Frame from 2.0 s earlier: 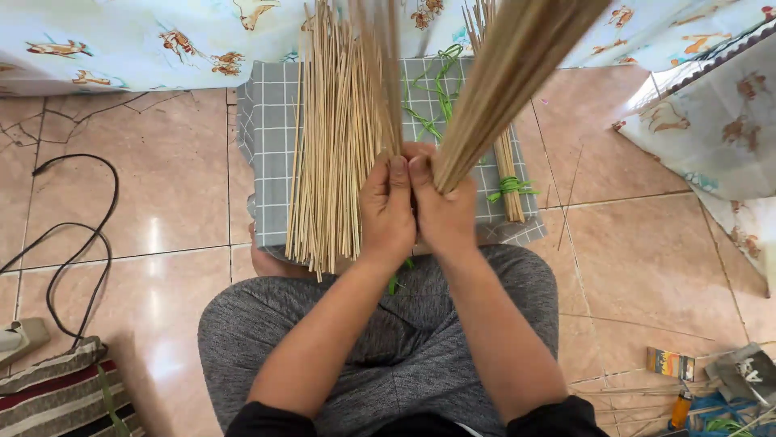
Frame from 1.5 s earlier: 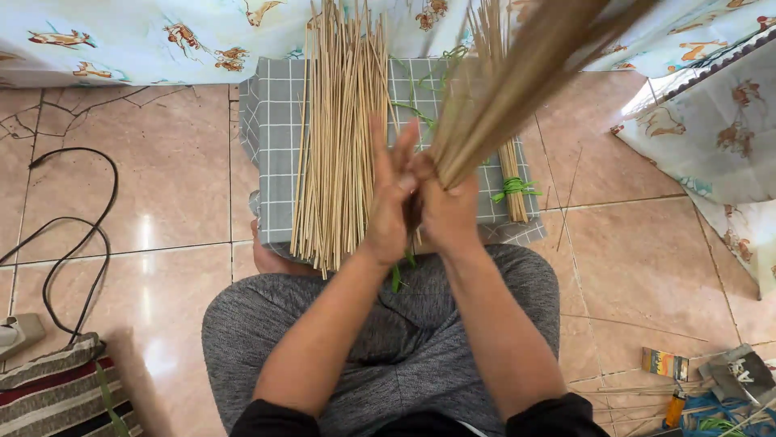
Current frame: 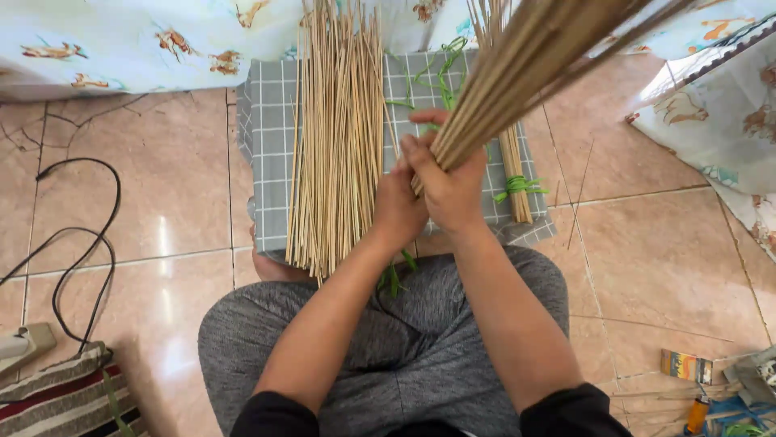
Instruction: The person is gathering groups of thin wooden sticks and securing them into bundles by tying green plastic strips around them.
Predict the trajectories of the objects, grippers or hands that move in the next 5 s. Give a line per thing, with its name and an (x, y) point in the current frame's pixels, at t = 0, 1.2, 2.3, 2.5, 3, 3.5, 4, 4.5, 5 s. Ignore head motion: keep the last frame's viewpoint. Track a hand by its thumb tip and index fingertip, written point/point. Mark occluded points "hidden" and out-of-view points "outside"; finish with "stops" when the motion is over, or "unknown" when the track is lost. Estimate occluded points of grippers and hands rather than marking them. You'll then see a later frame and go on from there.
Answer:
bundle of thin wooden sticks: (503, 85) (336, 124) (226, 151) (232, 150) (236, 225) (217, 264) (273, 273) (302, 266) (291, 247)
green plastic strip: hidden (469, 220) (469, 220) (469, 220) (469, 220) (469, 220) (479, 218) (437, 254) (488, 288)
left hand: (437, 185)/(429, 177) (400, 172)/(405, 216) (433, 255)/(449, 243) (440, 265)/(433, 266) (410, 247)/(418, 222) (338, 239)/(335, 240) (386, 251)/(381, 223) (417, 246)/(408, 222) (417, 257)/(402, 266)
right hand: (405, 136)/(411, 120) (534, 228)/(499, 174) (408, 295)/(419, 302) (406, 281)/(414, 275) (440, 250)/(439, 234) (435, 218)/(424, 214) (475, 179)/(480, 172) (426, 232)/(433, 215) (478, 219)/(470, 212)

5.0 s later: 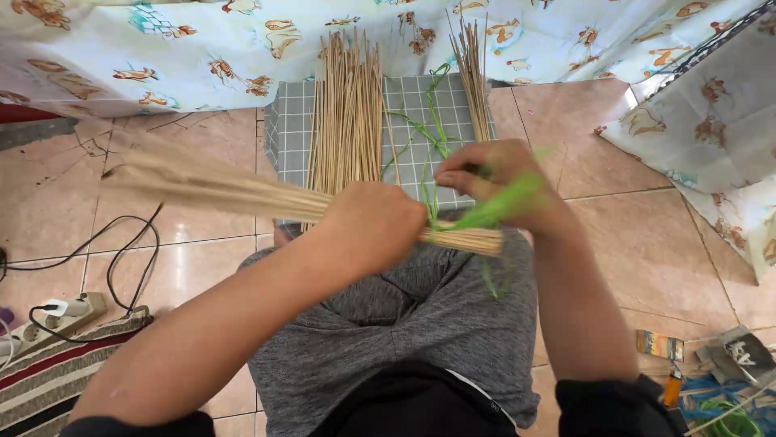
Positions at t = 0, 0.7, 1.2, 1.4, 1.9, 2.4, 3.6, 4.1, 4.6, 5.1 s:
bundle of thin wooden sticks: (297, 204) (280, 236) (270, 240) (238, 227) (259, 251) (247, 238) (251, 221) (236, 234) (340, 270) (376, 273)
green plastic strip: (446, 223) (442, 238) (449, 265) (404, 209) (434, 227) (443, 260) (429, 239) (397, 227) (402, 202) (395, 174)
left hand: (398, 217)/(387, 226) (409, 233)/(396, 233) (417, 246)/(405, 247) (378, 205)/(370, 210) (398, 221)/(401, 212) (410, 238)/(400, 243) (392, 216)/(390, 221) (371, 210)/(372, 208) (400, 170)/(408, 215) (394, 166)/(404, 187)
right hand: (446, 183)/(442, 181) (435, 204)/(424, 199) (439, 206)/(426, 192) (413, 292)/(410, 287) (429, 206)/(420, 208) (514, 197)/(491, 180) (512, 229)/(520, 225) (452, 282)/(451, 284) (443, 227)/(435, 236) (403, 191)/(404, 210)

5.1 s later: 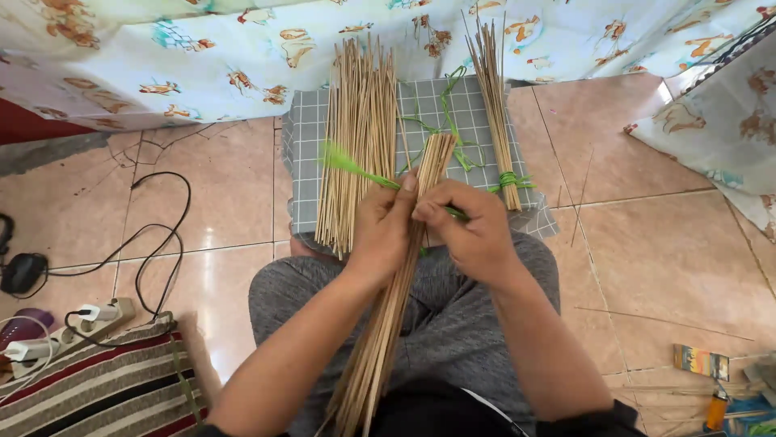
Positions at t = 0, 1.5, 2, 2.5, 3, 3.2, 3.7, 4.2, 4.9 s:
bundle of thin wooden sticks: (393, 289) (378, 266) (379, 268) (378, 268) (383, 267) (382, 266) (380, 266) (382, 269) (520, 157)
left hand: (409, 179)/(421, 200) (406, 188)/(403, 176) (404, 195)/(403, 186) (394, 188)/(409, 185) (394, 196)/(401, 204) (395, 192)/(398, 203) (375, 178)/(380, 180) (381, 180)/(382, 183) (309, 169)/(313, 165)
right hand: (418, 206)/(420, 225) (410, 193)/(403, 189) (408, 195)/(404, 173) (411, 174)/(410, 194) (402, 206)/(405, 181) (404, 200)/(401, 194) (439, 200)/(439, 218) (438, 200)/(412, 192) (531, 230)/(544, 219)

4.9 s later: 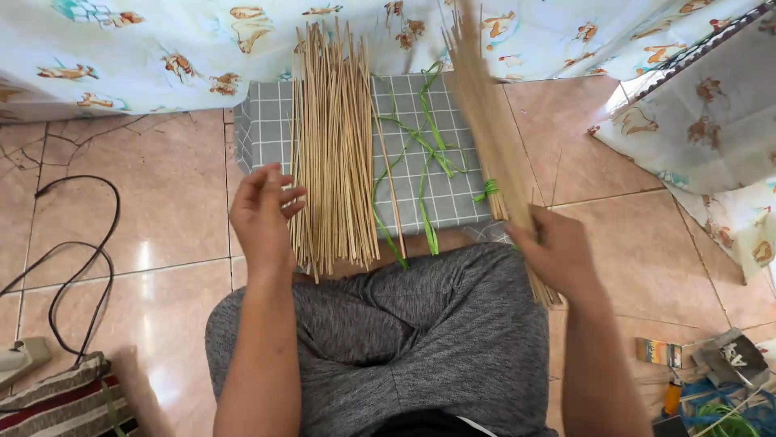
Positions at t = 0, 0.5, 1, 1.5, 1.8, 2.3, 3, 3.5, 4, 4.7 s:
bundle of thin wooden sticks: (500, 158) (470, 126) (445, 124) (456, 118) (447, 120) stops
bundle of thin wooden sticks: hidden hidden hidden hidden hidden (316, 135) (316, 133) (317, 135) (304, 139) (290, 141)
left hand: (269, 175)/(273, 169) (306, 180)/(296, 175) (320, 194)/(288, 182) (323, 192)/(294, 184) (320, 192)/(295, 185) (327, 190)/(301, 181) (319, 190)/(293, 157) (321, 189)/(295, 163) (317, 184)/(298, 168) (306, 185)/(286, 166)
right hand: (511, 234)/(523, 220) (465, 165)/(483, 136) (452, 172)/(471, 147) (459, 172)/(468, 145) (449, 171)/(465, 146) (446, 172)/(463, 151) stops

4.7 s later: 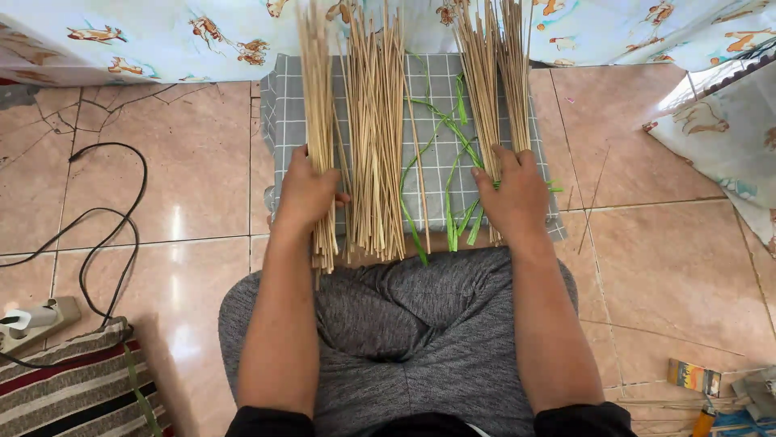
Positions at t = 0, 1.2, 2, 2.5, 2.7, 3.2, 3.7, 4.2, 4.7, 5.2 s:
bundle of thin wooden sticks: (319, 127) (307, 130) (279, 138) (239, 133) (245, 134) (231, 141) (234, 138) (261, 131) (255, 131) (274, 120)
left hand: (332, 175)/(313, 153) (337, 169)/(325, 171) (318, 155)/(315, 158) (309, 151)/(315, 152) (321, 150)/(324, 150) (307, 149)/(314, 153) (312, 144)/(321, 136) (356, 156)/(358, 147) (349, 156)/(354, 157) (343, 155)/(362, 157)
right hand: (476, 174)/(496, 153) (475, 173)/(494, 152) (480, 167)/(500, 146) (373, 240)/(373, 207) (390, 223)/(379, 206) (425, 201)/(390, 198) (462, 188)/(399, 190) (417, 191)/(396, 194) (419, 194)/(393, 194) (415, 204)/(397, 188)

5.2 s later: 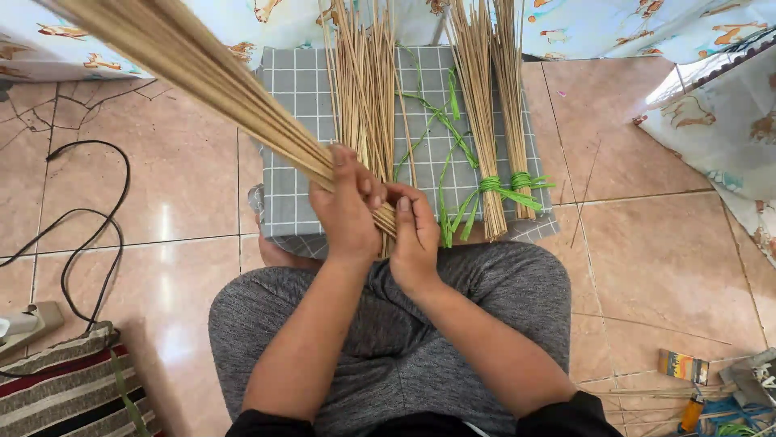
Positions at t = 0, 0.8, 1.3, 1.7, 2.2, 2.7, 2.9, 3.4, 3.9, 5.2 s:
bundle of thin wooden sticks: (261, 115) (536, 90) (508, 88) (521, 88) (502, 84) (510, 81) (531, 76) (392, 90) (311, 94) (387, 110)
green plastic strip: (399, 170) (399, 170) (399, 170) (399, 170) (399, 170) (414, 259) (422, 261) (375, 274) (379, 256) (482, 179)
left hand: (332, 151)/(352, 153) (456, 187)/(454, 164) (443, 178)/(438, 176) (455, 181)/(444, 160) (452, 164)/(435, 188) (452, 175)/(444, 179) (462, 182)/(448, 177) (438, 148)/(433, 171) (367, 120)/(387, 157) (435, 169)/(437, 153)
right hand: (407, 200)/(388, 184) (427, 129)/(441, 101) (421, 125)/(435, 102) (432, 122)/(434, 111) (422, 124)/(428, 115) (426, 124)/(429, 120) (433, 112)/(439, 106) (491, 140)/(527, 86) (425, 207)/(411, 190) (481, 173)/(499, 154)

